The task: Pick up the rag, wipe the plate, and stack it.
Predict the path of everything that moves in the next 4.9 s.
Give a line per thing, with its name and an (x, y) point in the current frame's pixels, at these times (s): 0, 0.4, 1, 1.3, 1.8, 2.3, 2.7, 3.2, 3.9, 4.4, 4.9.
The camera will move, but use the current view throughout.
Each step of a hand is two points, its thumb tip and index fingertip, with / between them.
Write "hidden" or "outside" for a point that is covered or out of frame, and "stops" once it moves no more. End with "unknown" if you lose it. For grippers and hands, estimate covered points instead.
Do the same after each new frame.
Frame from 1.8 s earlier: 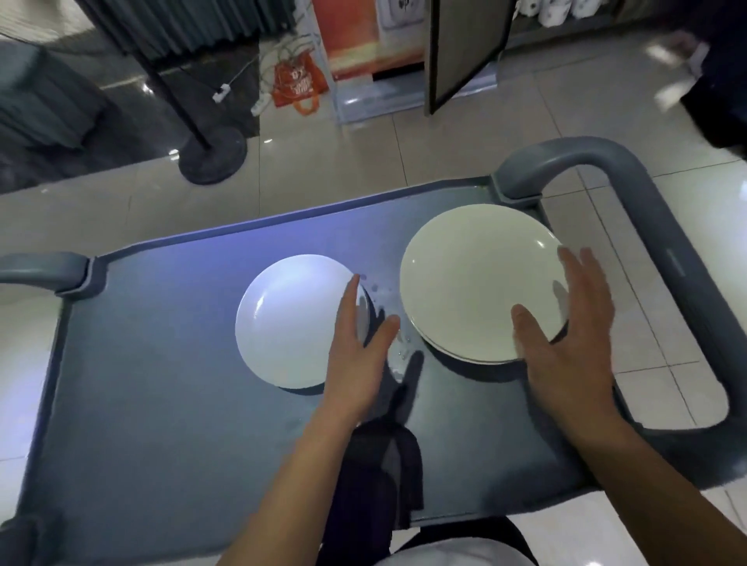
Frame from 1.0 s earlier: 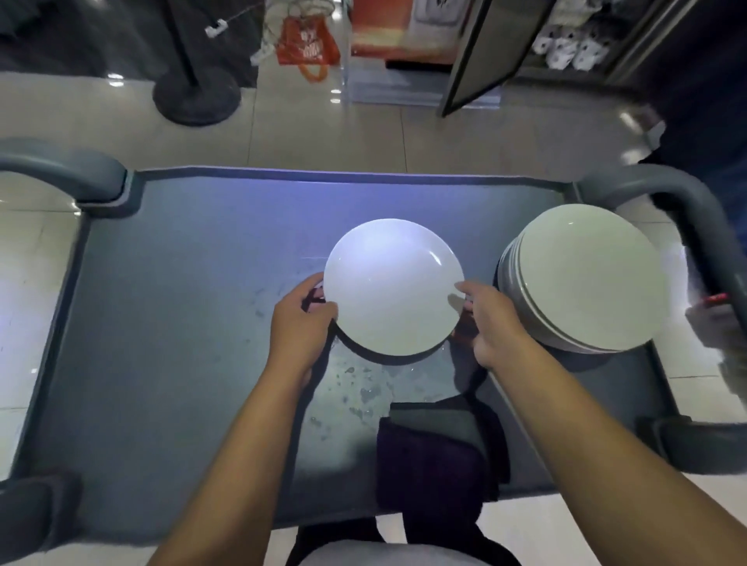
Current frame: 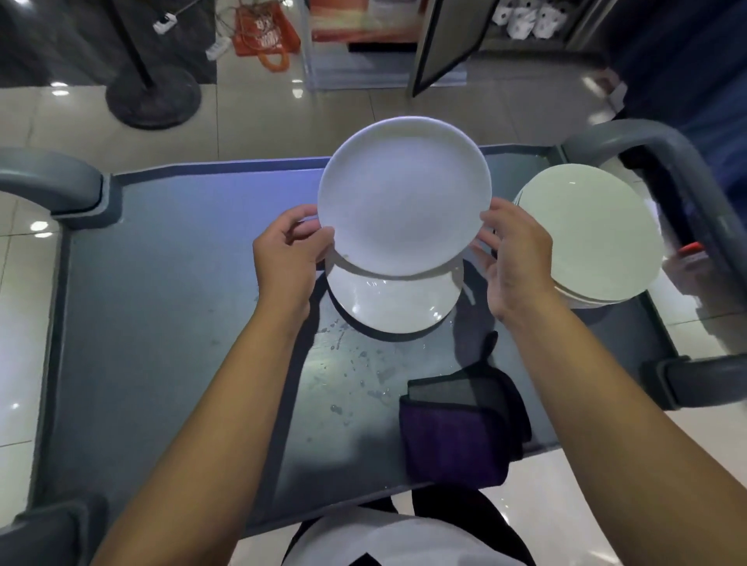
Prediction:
white round plate: (404, 196) (422, 209) (378, 288) (383, 303) (415, 304) (309, 294) (307, 284) (313, 279) (356, 260) (258, 315) (218, 392)
purple and gray rag: (462, 425) (462, 425) (462, 425) (462, 425) (462, 425) (462, 425) (455, 421) (461, 421) (457, 423) (449, 407) (475, 389)
left hand: (330, 237)/(326, 215) (349, 271)/(359, 225) (344, 353)/(349, 338) (345, 364)/(357, 341) (366, 344)/(373, 318) (278, 347)/(277, 323) (276, 340)/(276, 315) (278, 337)/(280, 307) (319, 316)/(321, 294) (227, 395)/(229, 388) (197, 480)/(197, 509)
right hand: (481, 220)/(473, 202) (495, 202)/(480, 188) (455, 239)/(457, 224) (458, 344)/(480, 304) (483, 361)/(491, 318) (436, 430)/(441, 383) (452, 425)/(445, 417) (478, 427)/(525, 391) (496, 457)/(514, 451) (491, 412)/(491, 366) (489, 433)/(497, 397)

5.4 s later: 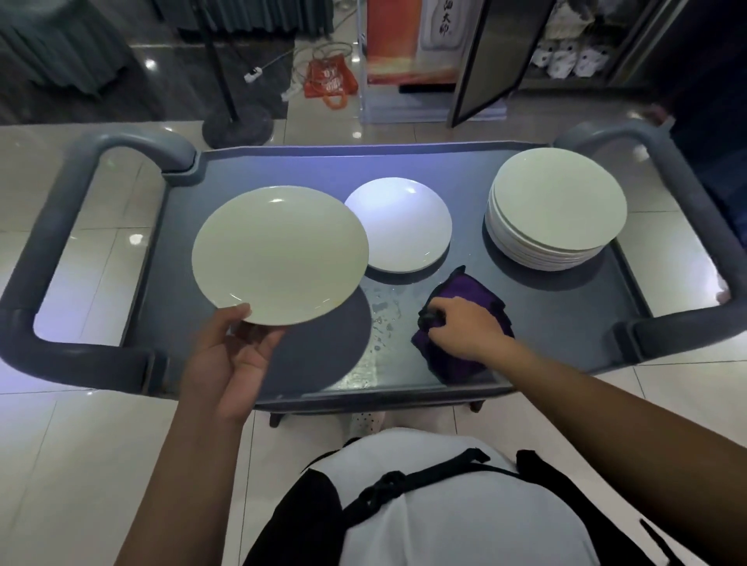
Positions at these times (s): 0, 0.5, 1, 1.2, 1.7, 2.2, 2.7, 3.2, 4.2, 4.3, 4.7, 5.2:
white round plate: (280, 254) (271, 245) (293, 255) (304, 254) (303, 252) (312, 254) (327, 248) (373, 207) (370, 180) (367, 181) (383, 170) (369, 155)
purple and gray rag: (462, 326) (465, 292) (481, 339) (485, 338) (485, 333) (477, 326) (478, 318) (458, 173) (390, 245) (415, 250) (542, 119) (364, 64)
left hand: (255, 305)/(255, 284) (248, 294)/(247, 273) (268, 303)/(267, 284) (276, 300)/(275, 285) (279, 299)/(277, 279) (285, 300)/(288, 283) (298, 304)/(297, 283) (350, 265)/(326, 190) (342, 231)/(318, 180) (333, 231)/(310, 175) (335, 206)/(331, 151) (337, 197)/(332, 131)
right hand: (433, 329)/(425, 314) (516, 290)/(532, 283) (497, 336)/(513, 314) (527, 320)/(533, 325) (493, 385)/(476, 366) (463, 297)/(462, 291) (461, 336)/(455, 316) (465, 154)/(460, 156) (422, 281)/(396, 274) (443, 283)/(416, 272) (542, 118)/(539, 88) (355, 154)/(323, 105)

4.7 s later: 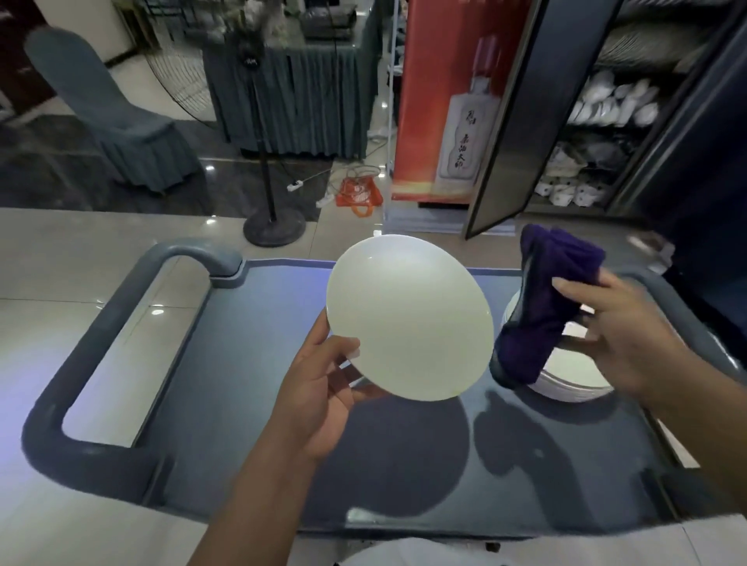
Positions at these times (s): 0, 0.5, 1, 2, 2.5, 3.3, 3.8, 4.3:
white round plate: (410, 317) (399, 307) (408, 300) (419, 326) (380, 307) (427, 345) (453, 340) (462, 337)
purple and gray rag: (546, 301) (400, 264) (470, 336) (407, 263) (450, 366) (455, 356) (507, 338) (560, 343)
left hand: (365, 346)/(366, 297) (368, 340)/(370, 286) (378, 344)/(362, 286) (372, 362)/(374, 304) (355, 342)/(338, 293) (406, 361)/(407, 322) (414, 286)/(412, 284) (419, 375)/(412, 324)
right hand: (546, 284)/(543, 262) (388, 307)/(364, 265) (476, 387)/(444, 346) (414, 305)/(376, 268) (453, 390)/(427, 369) (454, 398)/(435, 360) (482, 335)/(476, 318) (539, 327)/(525, 310)

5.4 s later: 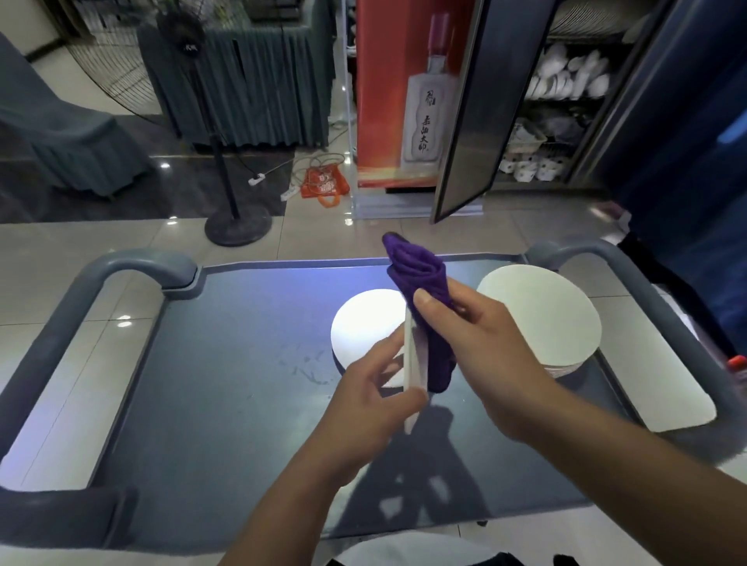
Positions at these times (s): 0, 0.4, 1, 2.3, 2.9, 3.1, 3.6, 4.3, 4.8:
white round plate: (414, 362) (414, 367) (419, 359) (372, 336) (419, 331) (390, 326) (379, 340) (420, 328) (429, 311)
purple and gray rag: (427, 306) (409, 359) (488, 398) (428, 329) (450, 311) (416, 322) (412, 349) (490, 377) (428, 232)
left hand: (430, 389)/(428, 317) (373, 337)/(417, 334) (396, 370)/(402, 330) (352, 364)/(344, 306) (424, 367)/(421, 313) (393, 335)/(386, 296) (383, 326)/(387, 309) (369, 369)/(376, 314) (375, 352)/(386, 298)
right hand: (416, 289)/(398, 279) (423, 425)/(391, 374) (508, 467)/(480, 418) (425, 348)/(414, 313) (447, 301)/(432, 291) (404, 361)/(405, 297) (433, 398)/(413, 337) (487, 343)/(483, 322) (412, 282)/(382, 240)

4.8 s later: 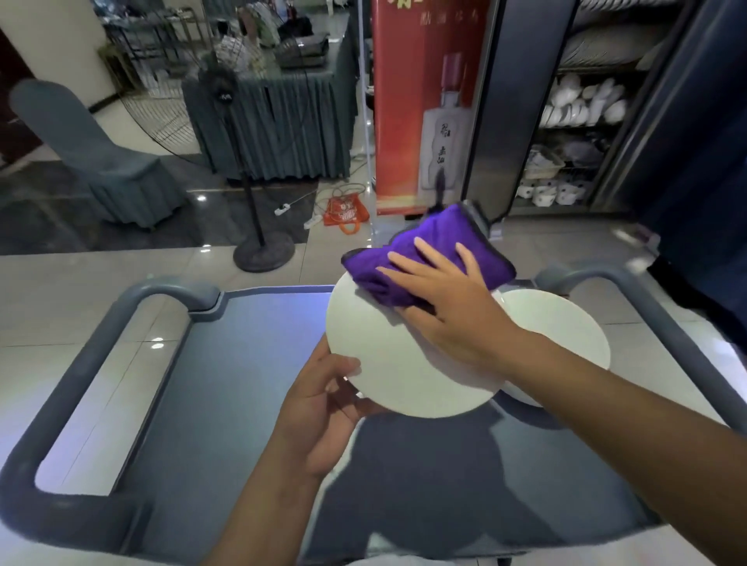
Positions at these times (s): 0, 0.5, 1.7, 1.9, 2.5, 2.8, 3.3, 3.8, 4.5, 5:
white round plate: (418, 333) (368, 294) (404, 223) (412, 241) (415, 270) (429, 309) (512, 368) (548, 339) stops
purple and gray rag: (427, 259) (437, 331) (411, 287) (438, 310) (513, 438) (480, 484) (475, 491) stops
left hand: (366, 369)/(379, 320) (331, 333)/(326, 282) (318, 248)/(368, 235) (353, 263)/(372, 250) (366, 294)/(372, 281) (382, 322)/(381, 325) (468, 353)/(475, 347) (507, 342)/(517, 337) (494, 349)/(522, 321) (393, 354)/(381, 329)
right hand: (404, 305)/(378, 267) (425, 348)/(424, 358) (353, 277)/(334, 282) (384, 304)/(361, 304) (493, 464)/(472, 425) (437, 470)/(443, 462) (605, 356)/(588, 363) (614, 327)/(605, 333) (605, 348)/(606, 322) (480, 379)/(477, 344)

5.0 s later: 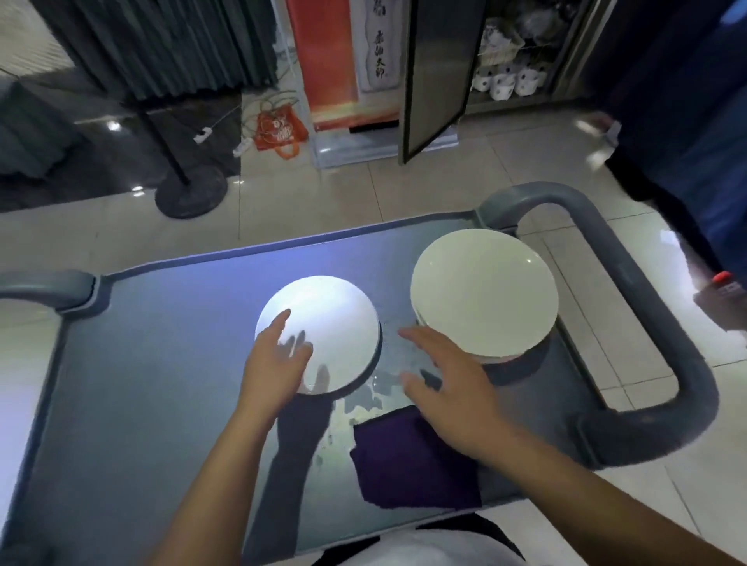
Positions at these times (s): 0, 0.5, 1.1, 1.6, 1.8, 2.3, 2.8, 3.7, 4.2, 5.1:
white round plate: (317, 334) (311, 335) (307, 332) (304, 367) (293, 373) (246, 322) (253, 350) (220, 476) (226, 451) (65, 169)
purple and gray rag: (416, 460) (416, 460) (416, 460) (416, 460) (416, 460) (417, 453) (415, 451) (411, 467) (417, 456) outside
left hand: (307, 340)/(292, 308) (261, 361)/(257, 349) (256, 361)/(255, 322) (259, 405)/(255, 352) (254, 418)/(247, 365) (231, 358)/(202, 299) (240, 393)/(196, 339) (213, 535)/(146, 491) (213, 510)/(153, 457) (41, 290)/outside
right hand: (400, 373)/(395, 329) (345, 334)/(364, 333) (358, 341)/(365, 338) (371, 363)/(364, 351) (371, 354)/(368, 350) (415, 486)/(409, 440) (417, 460)/(408, 409) (422, 506)/(402, 478) (446, 515)/(434, 483) (102, 38)/outside

